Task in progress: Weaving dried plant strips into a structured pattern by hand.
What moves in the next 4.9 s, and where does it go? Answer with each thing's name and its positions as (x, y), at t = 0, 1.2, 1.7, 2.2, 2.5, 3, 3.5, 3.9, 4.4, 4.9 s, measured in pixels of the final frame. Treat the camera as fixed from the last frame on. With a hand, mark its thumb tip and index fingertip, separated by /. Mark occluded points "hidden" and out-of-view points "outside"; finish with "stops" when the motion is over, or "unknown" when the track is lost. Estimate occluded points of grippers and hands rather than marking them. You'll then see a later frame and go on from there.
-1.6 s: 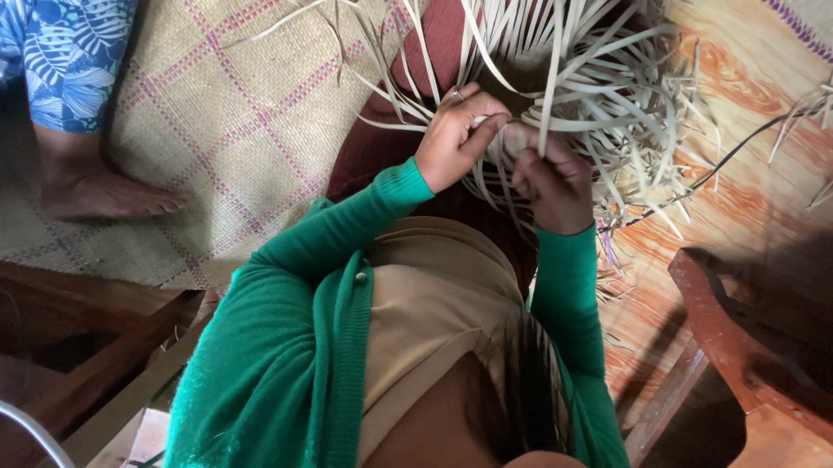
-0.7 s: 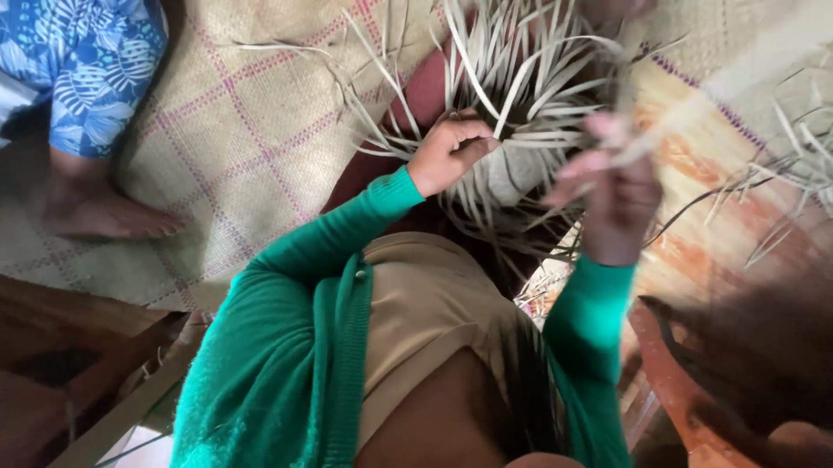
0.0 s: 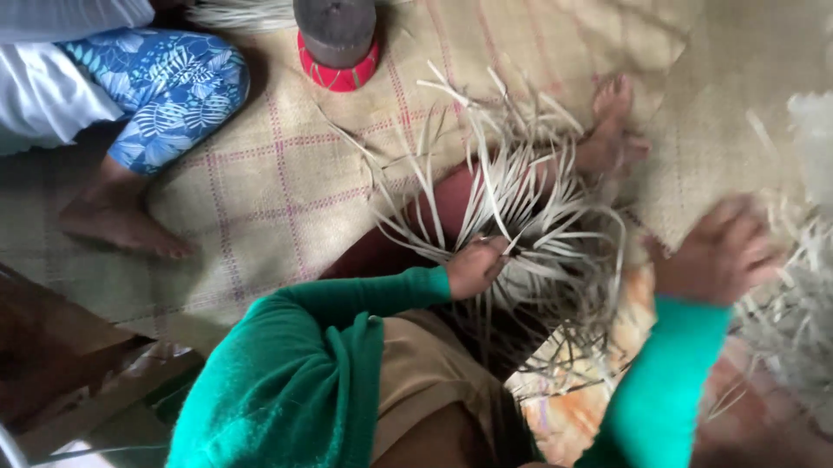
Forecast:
partly woven basket of pale plant strips: (523, 257) (521, 261) (537, 278) (537, 274) (532, 279) (532, 279) (526, 280) stops
left hand: (507, 257)/(508, 249) (517, 275)/(513, 272) (519, 283)/(525, 271) (532, 291)/(539, 280) (520, 286)/(530, 274) (524, 278)/(528, 274) (431, 224)/(431, 219) (354, 172)/(366, 165) (495, 266)/(501, 260) (499, 274)/(500, 266)
right hand: (638, 235)/(723, 198) (508, 271)/(503, 265) (559, 159)/(553, 136) (550, 286)/(555, 279) (538, 299)/(540, 277) (525, 287)/(533, 284) (543, 293)/(547, 286) (539, 292)/(542, 285) (529, 291)/(534, 283) (517, 290)/(525, 274)

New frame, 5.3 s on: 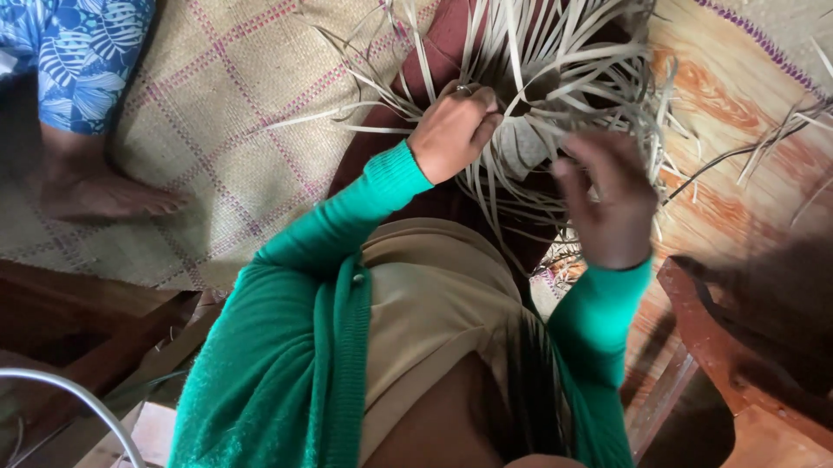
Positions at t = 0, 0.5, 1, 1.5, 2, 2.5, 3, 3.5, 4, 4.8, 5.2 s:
partly woven basket of pale plant strips: (534, 104) (535, 114) (533, 116) (525, 117) (528, 115) (528, 116) (536, 123) (532, 120) (536, 116) (521, 117) (526, 118)
left hand: (492, 119)/(488, 119) (494, 139)/(501, 142) (503, 160)/(503, 157) (498, 139)/(492, 148) (501, 148)/(496, 157) (494, 138)/(492, 141) (511, 143)/(508, 143) (507, 137)/(505, 143) (508, 148)/(508, 144) (490, 128)/(494, 129) (499, 132)/(492, 145)
right hand: (555, 161)/(564, 139) (503, 161)/(504, 163) (516, 166)/(506, 150) (535, 147)/(531, 129) (511, 133)/(516, 130) (481, 176)/(486, 175) (523, 156)/(517, 171) (507, 160)/(507, 156) (521, 142)/(513, 132) (685, 93)/(775, 57) (523, 147)/(546, 138)

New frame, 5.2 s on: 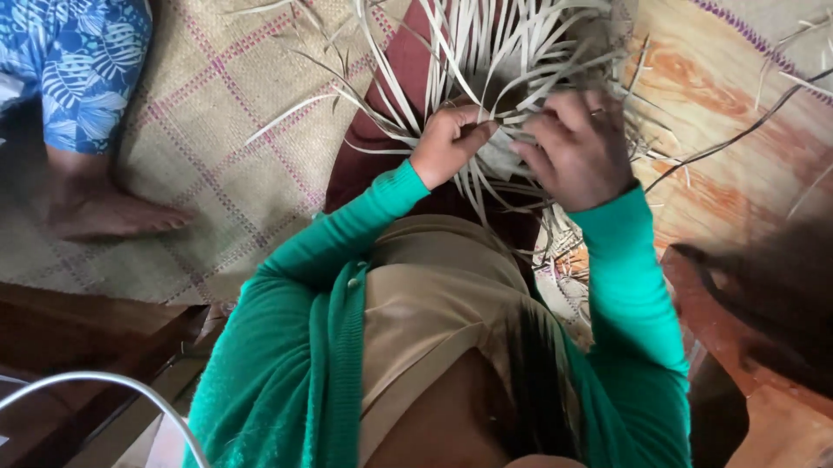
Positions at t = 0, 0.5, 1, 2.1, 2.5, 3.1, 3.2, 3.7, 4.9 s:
partly woven basket of pale plant strips: (514, 110) (522, 107) (517, 110) (530, 105) (512, 99) (497, 100) (498, 100) (502, 99) (521, 91)
left hand: (488, 127)/(482, 140) (503, 135)/(501, 136) (494, 123)/(486, 127) (510, 118)/(506, 96) (489, 120)/(496, 102) (314, 76)/(324, 63) (283, 66)/(290, 56) (180, 23)/(199, 11) (508, 94)/(508, 72)
right hand: (511, 140)/(534, 130) (411, 155)/(409, 150) (394, 209)/(378, 186) (527, 152)/(527, 142) (514, 123)/(511, 122) (518, 120)/(513, 123) (520, 117)/(515, 116) (539, 99)/(535, 98) (545, 114)/(547, 68)

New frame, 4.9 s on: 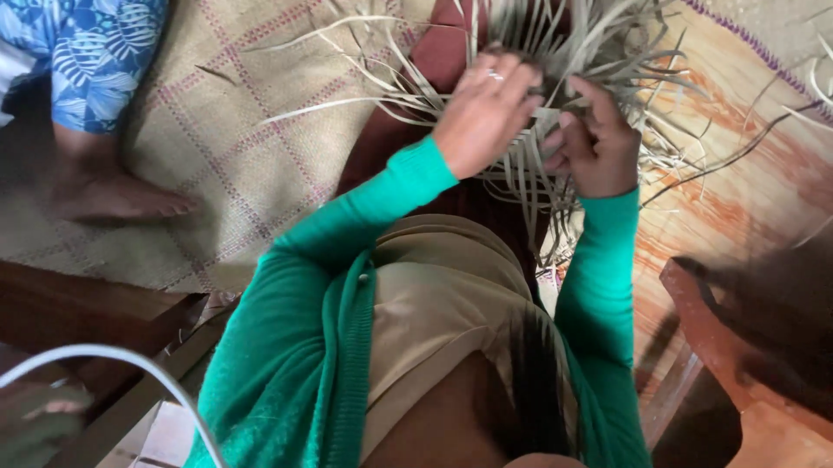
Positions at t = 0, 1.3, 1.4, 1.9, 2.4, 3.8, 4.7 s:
partly woven basket of pale plant strips: (547, 97) (533, 105) (532, 105) (530, 106) (531, 104) (531, 118) (547, 124)
left hand: (533, 100)/(535, 77) (490, 107)/(486, 106) (491, 106)/(488, 102) (484, 115)/(486, 115) (485, 117)/(489, 125) (495, 133)/(497, 131) (504, 152)/(512, 148)
right hand: (569, 122)/(574, 76) (517, 149)/(520, 132) (513, 151)/(517, 136) (511, 156)/(510, 142) (493, 151)/(482, 133) (528, 222)/(525, 206) (545, 198)/(532, 184)

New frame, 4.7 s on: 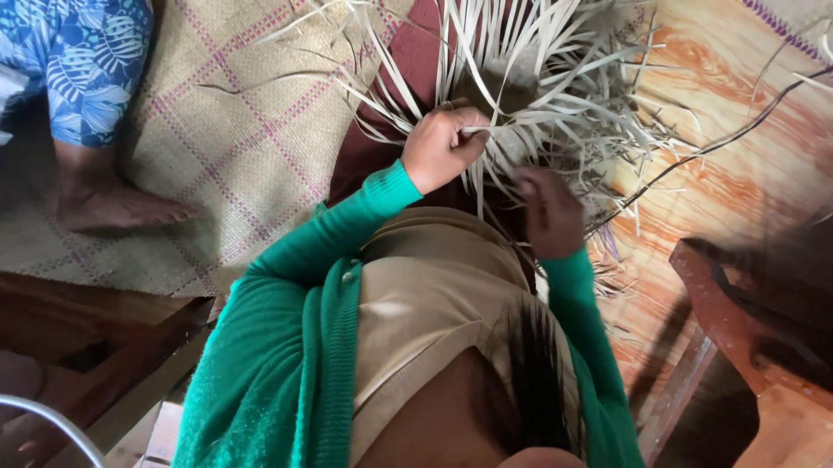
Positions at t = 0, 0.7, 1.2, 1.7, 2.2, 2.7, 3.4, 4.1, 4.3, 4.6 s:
left hand: (482, 139)/(490, 134) (486, 145)/(490, 137) (480, 135)/(481, 138) (482, 147)/(486, 150) (477, 150)/(481, 156) (478, 133)/(481, 141) (481, 149)/(477, 151) (483, 146)/(486, 144) (480, 152)/(483, 148) (476, 127)/(479, 137)
right hand: (527, 183)/(513, 170) (520, 174)/(517, 174) (496, 164)/(494, 153) (507, 146)/(508, 129) (490, 154)/(482, 155) (498, 157)/(493, 137) (517, 128)/(502, 108) (500, 121)/(509, 126) (499, 103)/(503, 111) (495, 150)/(485, 153)

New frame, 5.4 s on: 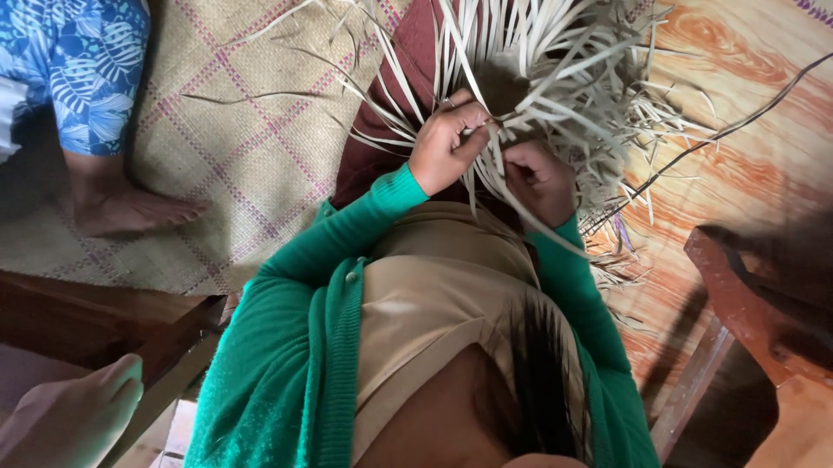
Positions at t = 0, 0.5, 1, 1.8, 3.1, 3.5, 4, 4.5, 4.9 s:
partly woven basket of pale plant strips: (521, 104) (518, 106) (517, 105) (521, 91) (511, 95) (501, 95) (511, 97) (499, 95) (503, 102)
left hand: (491, 128)/(489, 130) (489, 145)/(483, 150) (490, 126)/(501, 129) (494, 117)/(503, 108) (473, 109)/(473, 122) (458, 104)/(470, 97) (477, 116)/(479, 108) (474, 119)/(483, 113) (464, 129)/(472, 125)
right hand: (504, 158)/(503, 155) (517, 135)/(506, 122) (509, 135)/(513, 145) (657, 272)/(686, 267) (473, 153)/(509, 133) (478, 156)/(502, 161) (465, 151)/(503, 156) (507, 132)/(503, 141) (490, 144)/(489, 155)

